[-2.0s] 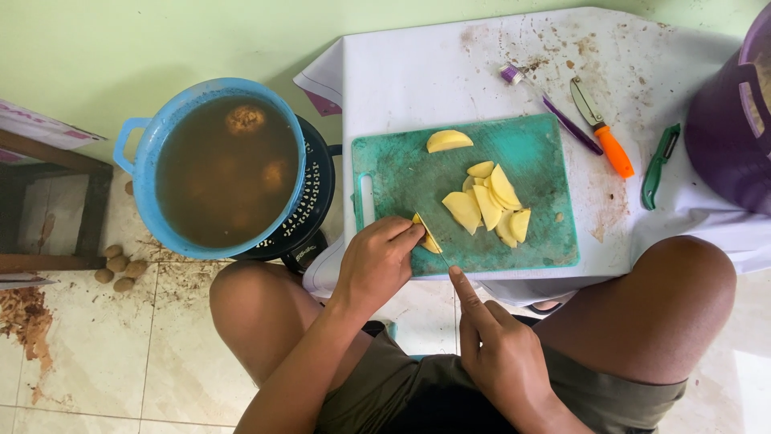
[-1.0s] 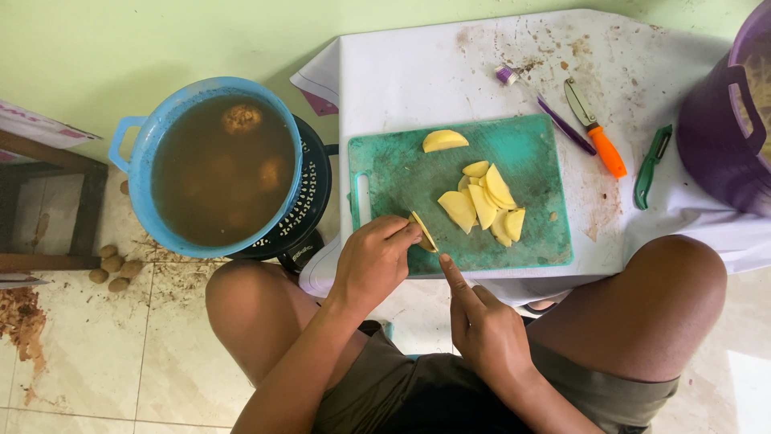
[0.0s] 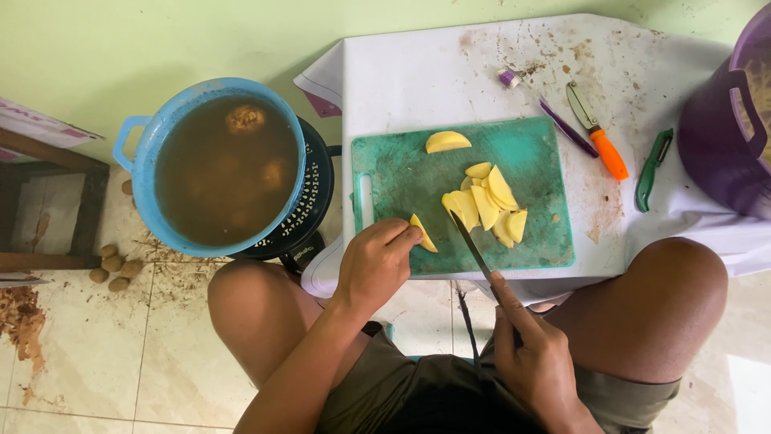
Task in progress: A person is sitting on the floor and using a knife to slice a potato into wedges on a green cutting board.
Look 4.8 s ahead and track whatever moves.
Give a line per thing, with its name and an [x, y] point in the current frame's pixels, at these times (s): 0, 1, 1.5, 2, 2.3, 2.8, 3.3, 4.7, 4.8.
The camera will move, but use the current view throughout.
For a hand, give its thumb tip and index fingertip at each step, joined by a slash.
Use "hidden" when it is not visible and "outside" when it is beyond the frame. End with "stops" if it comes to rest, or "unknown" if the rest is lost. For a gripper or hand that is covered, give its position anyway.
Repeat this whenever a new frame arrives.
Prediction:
kitchen knife with black handle: [475, 252] [440, 255] [439, 254] [437, 246] [437, 249] [440, 255] [441, 254] [432, 239] [431, 238]
right hand: [503, 318]/[495, 275] [474, 318]/[458, 268] [467, 317]/[455, 270] [471, 315]/[459, 267] [468, 314]/[458, 268] [470, 315]/[456, 270] [471, 316]/[457, 270] [465, 303]/[453, 255] [466, 304]/[451, 255]

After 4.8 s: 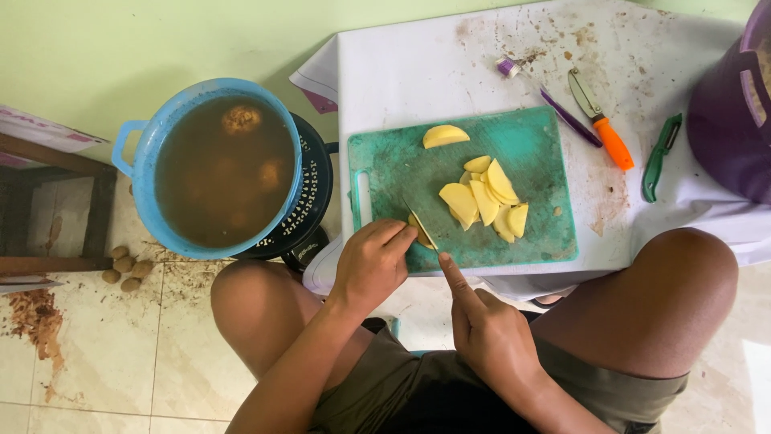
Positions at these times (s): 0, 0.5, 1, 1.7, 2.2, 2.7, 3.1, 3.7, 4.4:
kitchen knife with black handle: [428, 236] [428, 240] [471, 254] [512, 244] [453, 257] [436, 256] [434, 254] [429, 245] [431, 245]
left hand: [399, 247]/[413, 229] [418, 246]/[423, 227] [411, 244]/[422, 233] stops
right hand: [465, 303]/[449, 253] [456, 297]/[445, 254] [502, 320]/[493, 278] [549, 284]/[519, 247] [480, 308]/[471, 266] [470, 314]/[451, 267] [466, 311]/[451, 264] [460, 301]/[447, 253] [460, 297]/[446, 255]

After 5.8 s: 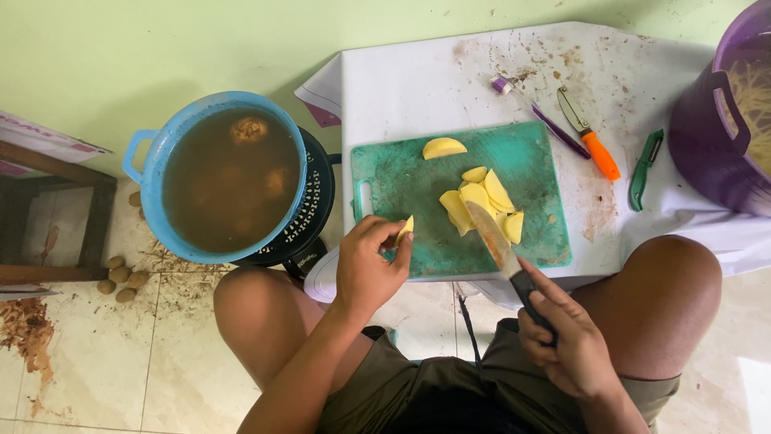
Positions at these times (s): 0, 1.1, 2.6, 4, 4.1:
kitchen knife with black handle: [506, 258] [426, 254] [419, 246] [499, 223] [502, 221]
peeled potato wedge: [406, 228] [411, 236] [413, 237] [455, 219] [459, 214]
left hand: [407, 238]/[404, 228] [410, 237]/[412, 248] [409, 237]/[407, 242] [442, 224]/[443, 214] [447, 219]/[447, 206]
right hand: [537, 297]/[516, 258] [454, 320]/[443, 265] [445, 308]/[436, 260] [523, 267]/[508, 234] [527, 267]/[510, 233]

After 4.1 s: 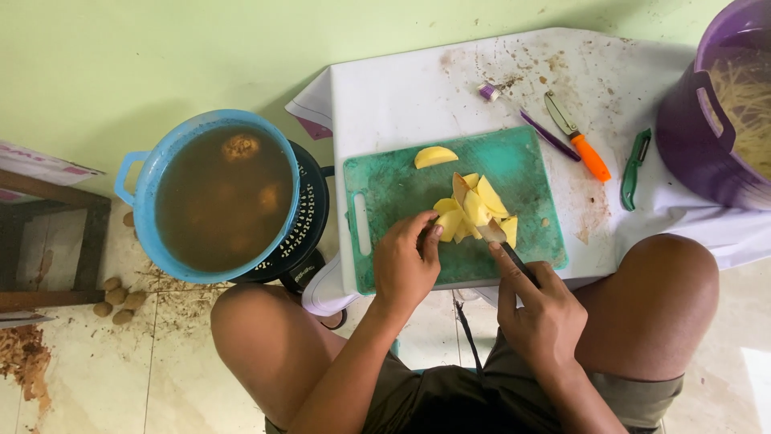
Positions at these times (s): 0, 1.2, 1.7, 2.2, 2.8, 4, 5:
kitchen knife with black handle: [490, 230] [547, 220] [547, 228] [464, 273] [448, 265] [420, 270] [419, 270]
peeled potato wedge: [435, 157] [441, 153] [438, 159] [378, 207] [403, 240] stops
left hand: [435, 231]/[434, 218] [453, 190]/[454, 160] [429, 171]/[442, 148] [383, 214]/[375, 196] [404, 248]/[398, 233] [402, 250]/[397, 249] [402, 249]/[397, 248]
right hand: [517, 276]/[498, 242] [551, 267]/[556, 235] [545, 273]/[558, 238] [487, 309]/[476, 274] [467, 314]/[462, 272] [443, 338]/[430, 285] [438, 339]/[428, 285]

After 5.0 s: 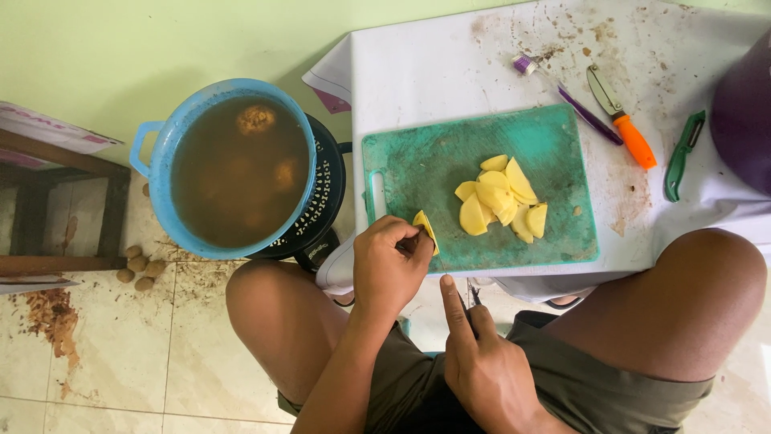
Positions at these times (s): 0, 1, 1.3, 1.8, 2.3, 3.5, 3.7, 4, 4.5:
kitchen knife with black handle: [441, 262] [435, 250] [431, 243] [455, 254] [438, 256] [439, 255] [437, 250] [436, 250] [443, 256]
right hand: [459, 334]/[450, 278] [454, 319]/[443, 264] [452, 314]/[445, 261] [481, 328]/[471, 277] [462, 334]/[452, 280] [459, 329]/[445, 273] [456, 325]/[444, 268] [457, 318]/[442, 265] [469, 325]/[454, 272]

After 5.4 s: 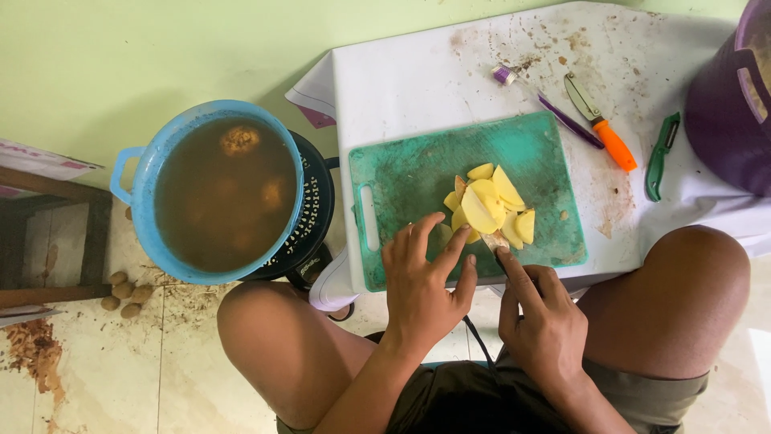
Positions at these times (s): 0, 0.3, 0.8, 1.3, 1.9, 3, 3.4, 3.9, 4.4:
kitchen knife with black handle: [493, 240] [492, 236] [494, 251] [440, 272] [464, 265] [428, 270] [427, 269] [426, 263] [424, 258]
left hand: [470, 259]/[467, 229] [483, 259]/[482, 216] [428, 238]/[428, 215] [408, 260]/[404, 237] [401, 253]/[397, 244] [409, 254]/[401, 258] stops
right hand: [522, 285]/[506, 249] [522, 284]/[507, 250] [506, 298]/[510, 255] [456, 322]/[451, 275] [478, 317]/[475, 267] [456, 343]/[442, 286] [455, 342]/[441, 284] [452, 332]/[437, 277] [449, 324]/[436, 272]

